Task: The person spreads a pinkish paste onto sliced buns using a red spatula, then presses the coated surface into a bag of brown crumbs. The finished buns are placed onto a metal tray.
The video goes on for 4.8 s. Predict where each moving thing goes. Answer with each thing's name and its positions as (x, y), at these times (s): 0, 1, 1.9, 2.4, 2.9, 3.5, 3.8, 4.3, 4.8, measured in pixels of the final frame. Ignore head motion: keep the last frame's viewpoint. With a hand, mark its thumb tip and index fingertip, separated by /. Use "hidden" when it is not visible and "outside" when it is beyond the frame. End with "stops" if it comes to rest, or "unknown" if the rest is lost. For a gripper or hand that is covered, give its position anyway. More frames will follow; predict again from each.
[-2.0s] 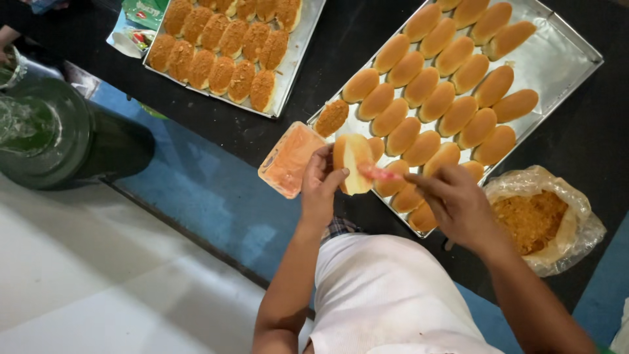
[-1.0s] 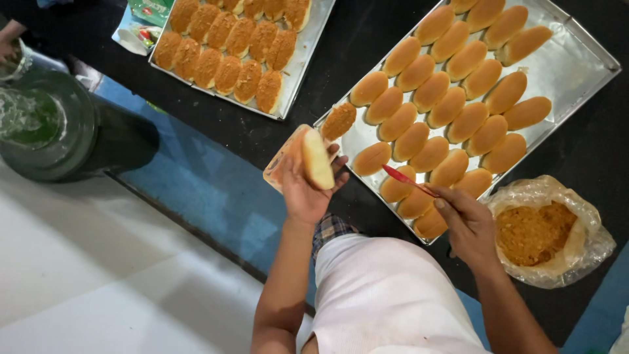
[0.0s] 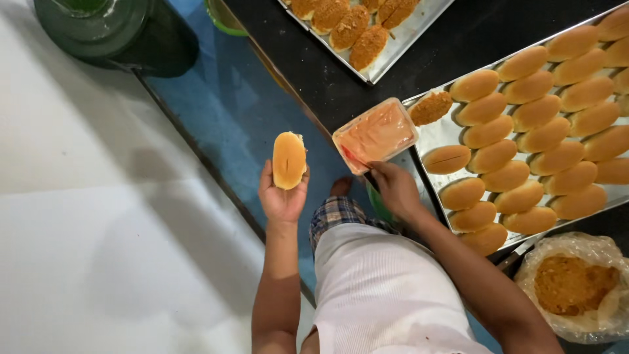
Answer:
sliced oval bun: (289, 160) (295, 152) (313, 154) (373, 147) (440, 175) (467, 174) (468, 181) (472, 173) (469, 163)
red plastic spatula: (360, 162) (368, 161) (374, 168) (406, 192) (511, 173) (485, 193) (517, 175) (529, 179) (494, 184)
left hand: (267, 161)/(280, 151) (266, 150)/(292, 136) (284, 148)/(312, 144) (345, 135)/(370, 128) (407, 149)/(444, 151) (433, 145)/(480, 146) (417, 146)/(477, 154) (421, 138)/(484, 146) (419, 139)/(472, 142)
right hand: (373, 171)/(369, 164) (382, 169)/(381, 164) (391, 181)/(381, 179) (429, 214)/(423, 194) (532, 201)/(531, 185) (502, 224)/(501, 201) (538, 202)/(536, 188) (551, 207)/(544, 198) (510, 214)/(509, 195)

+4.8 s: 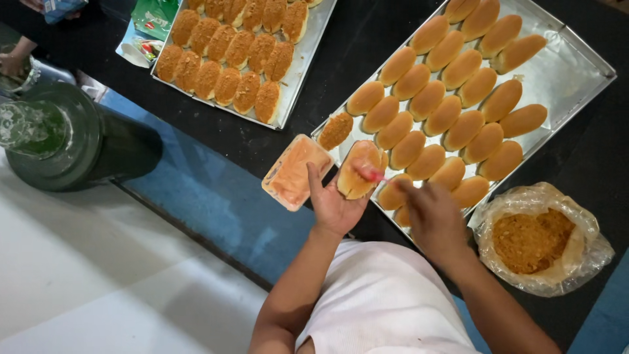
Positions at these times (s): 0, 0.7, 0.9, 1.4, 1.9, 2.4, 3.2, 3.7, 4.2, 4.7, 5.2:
sliced oval bun: (360, 169) (352, 166) (349, 166) (270, 169) (216, 210) (273, 178) (308, 170) (304, 169) (316, 165) (325, 171) (270, 174)
red plastic spatula: (385, 179) (354, 191) (365, 185) (330, 186) (296, 199) (307, 181) (316, 180) (330, 194) (346, 176) (371, 152) (349, 149)
left hand: (308, 165)/(356, 150) (299, 165)/(344, 142) (293, 164)/(341, 141) (219, 190)/(259, 155) (173, 246)/(202, 197) (228, 199)/(257, 181) (249, 185)/(290, 148) (245, 183)/(285, 150) (257, 176)/(297, 146) (269, 173)/(312, 144) (222, 190)/(262, 163)
right hand: (409, 200)/(399, 184) (386, 206)/(371, 195) (392, 204)/(378, 189) (358, 196)/(350, 188) (307, 203)/(309, 202) (336, 185)/(327, 178) (343, 189)/(332, 182) (357, 202)/(347, 193) (374, 186)/(369, 174) (397, 162)/(390, 153) (370, 159)/(363, 150)

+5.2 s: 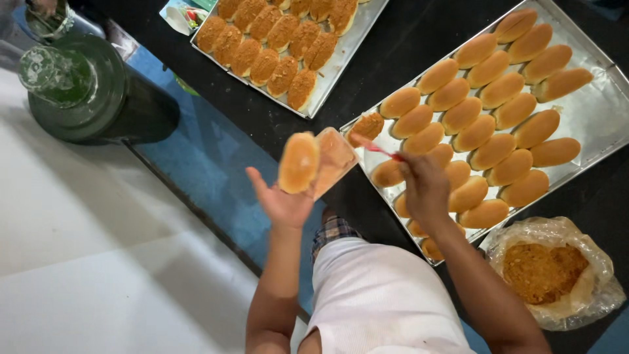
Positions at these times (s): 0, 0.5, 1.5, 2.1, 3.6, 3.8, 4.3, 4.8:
sliced oval bun: (299, 162) (337, 172) (417, 199) (421, 194) stops
red plastic spatula: (381, 150) (360, 174) stops
left hand: (249, 169)/(292, 150) (301, 160)/(333, 149) (390, 174)/(419, 178) (394, 169)/(423, 172) stops
right hand: (402, 165)/(397, 154) (467, 225)/(472, 206) (543, 287)/(556, 287) (499, 268)/(514, 259) (536, 284)/(550, 273) (533, 276)/(542, 270) (554, 274)/(532, 282) (550, 278)/(551, 275)

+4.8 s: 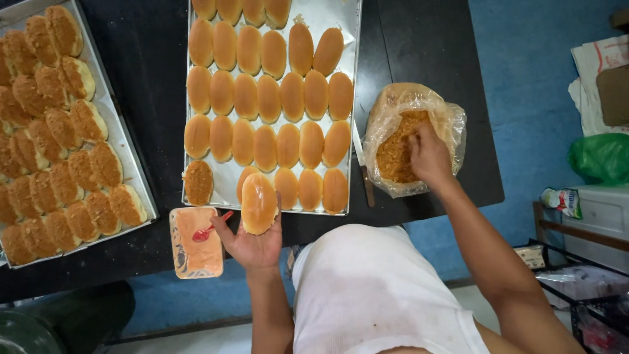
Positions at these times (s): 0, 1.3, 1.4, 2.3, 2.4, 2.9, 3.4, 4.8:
sliced oval bun: (258, 204) (261, 203) (261, 203) (274, 207) (280, 207) (334, 199) (358, 197) (407, 149)
left hand: (209, 216)/(245, 183) (211, 215)/(246, 180) (211, 215)/(246, 181) (223, 217)/(262, 184) (231, 218)/(268, 186) (285, 197)/(317, 172) (315, 193)/(344, 169) (413, 167)/(415, 151)
right hand: (413, 137)/(414, 133) (402, 140)/(409, 149) (401, 138)/(402, 143) (403, 166)/(408, 154) (403, 175)/(405, 161) (416, 141)/(406, 135) (417, 140)/(410, 136) (443, 167)/(443, 159)

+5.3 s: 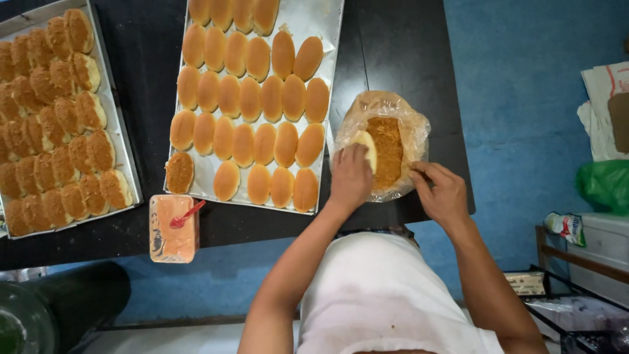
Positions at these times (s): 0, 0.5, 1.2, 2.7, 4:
sliced oval bun: (364, 152) (373, 165) (353, 157) (367, 160) (227, 184)
left hand: (366, 164)/(368, 149) (380, 187)/(384, 178) (333, 151)/(335, 150) (348, 158)/(347, 158) (212, 195)/(216, 185)
right hand: (410, 173)/(414, 166) (398, 173)/(402, 166) (385, 171)/(379, 152) (389, 154)/(384, 134) (393, 163)/(385, 151)

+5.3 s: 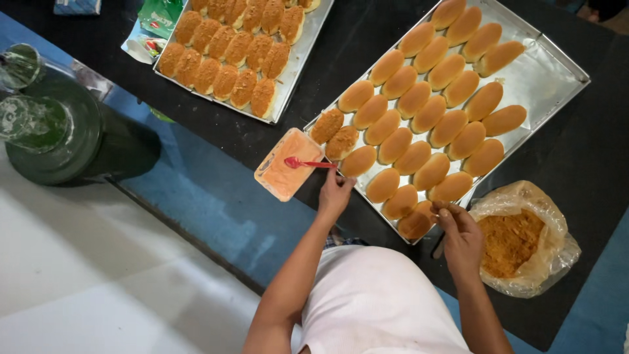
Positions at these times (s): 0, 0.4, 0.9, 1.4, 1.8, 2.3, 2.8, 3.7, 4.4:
red plastic spatula: (310, 163) (310, 163) (310, 163) (310, 163) (310, 163) (310, 163) (313, 164) (307, 192) (305, 182)
sliced oval bun: (358, 161) (359, 163) (368, 168) (373, 185) (317, 186) (277, 182) (232, 190) (223, 204) (230, 195)
left hand: (355, 180)/(338, 165) (354, 175)/(341, 166) (370, 179)/(359, 172) (373, 206)/(362, 178) (329, 199)/(313, 182) (291, 191)/(278, 172) (240, 191)/(242, 185) (224, 206)/(229, 202) (234, 195)/(235, 192)
right hand: (445, 211)/(442, 203) (474, 215)/(476, 207) (491, 237)/(493, 233) (388, 191)/(399, 169) (332, 196)/(343, 169) (304, 188)/(308, 166) (310, 176)/(313, 159) (304, 194)/(304, 193) (303, 194)/(299, 194)

